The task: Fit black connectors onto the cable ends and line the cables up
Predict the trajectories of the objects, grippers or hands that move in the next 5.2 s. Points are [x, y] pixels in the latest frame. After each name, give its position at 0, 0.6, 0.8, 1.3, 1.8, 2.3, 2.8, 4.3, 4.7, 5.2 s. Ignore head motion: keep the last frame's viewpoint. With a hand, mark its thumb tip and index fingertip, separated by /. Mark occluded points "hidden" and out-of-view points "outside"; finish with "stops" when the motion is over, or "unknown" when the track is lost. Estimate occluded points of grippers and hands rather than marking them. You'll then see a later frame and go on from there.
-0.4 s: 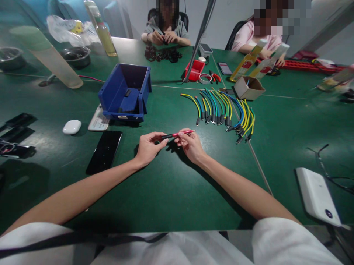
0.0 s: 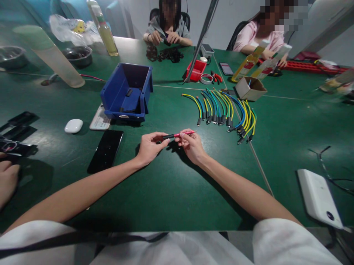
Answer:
red cable with black connector: [178, 135] [178, 136] [178, 136] [177, 136] [177, 136] [176, 136] [179, 135] [179, 135] [180, 134] [186, 132]
left hand: [170, 141]/[169, 137] [171, 141]/[170, 137] [171, 141]/[170, 137] [171, 142]/[170, 137] [172, 142]/[171, 137] [172, 142]/[171, 136] [172, 142]/[171, 135] [173, 143]/[171, 136] [173, 143]/[172, 135] [177, 147]/[177, 140]
right hand: [180, 134]/[181, 134] [179, 134]/[181, 134] [180, 134]/[181, 134] [179, 135]/[181, 135] [179, 135]/[181, 134] [178, 135]/[180, 135] [181, 135]/[183, 134] [181, 134]/[181, 133] [182, 132]/[182, 133] [185, 128]/[186, 131]

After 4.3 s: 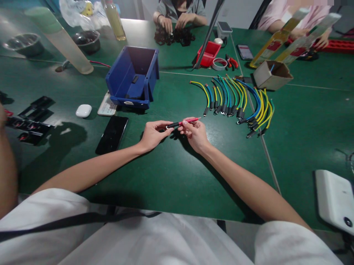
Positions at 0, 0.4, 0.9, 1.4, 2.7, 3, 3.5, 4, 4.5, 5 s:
red cable with black connector: [182, 123] [183, 122] [189, 120] [186, 124] [185, 122] [183, 122] [184, 122] [186, 121] [193, 118] [213, 100]
left hand: [175, 130]/[174, 124] [175, 131]/[175, 123] [178, 135]/[180, 128] [180, 142]/[183, 139] [180, 141]/[178, 136] [180, 142]/[178, 136] [180, 143]/[178, 138] [179, 143]/[181, 136] [181, 150]/[182, 140] [172, 156]/[174, 147]
right hand: [183, 121]/[184, 122] [185, 120]/[185, 121] [187, 115]/[189, 119] [183, 120]/[187, 126] [182, 121]/[183, 126] [182, 120]/[180, 123] [179, 123]/[178, 116] [183, 121]/[188, 110] [193, 119]/[194, 113] [215, 101]/[216, 97]

